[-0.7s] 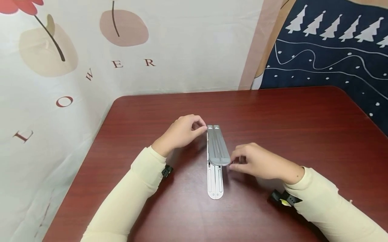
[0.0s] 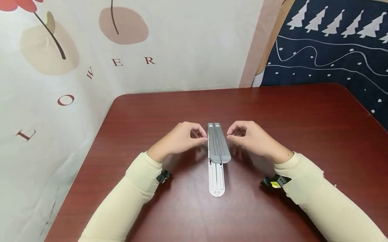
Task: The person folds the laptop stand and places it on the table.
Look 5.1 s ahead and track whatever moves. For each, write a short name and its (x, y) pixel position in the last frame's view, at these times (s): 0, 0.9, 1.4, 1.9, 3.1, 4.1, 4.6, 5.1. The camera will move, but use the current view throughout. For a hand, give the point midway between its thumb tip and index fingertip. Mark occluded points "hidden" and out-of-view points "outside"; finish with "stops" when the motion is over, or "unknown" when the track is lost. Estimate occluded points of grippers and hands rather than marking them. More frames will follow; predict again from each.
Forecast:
right hand: (223, 138) (218, 142) (217, 142) stops

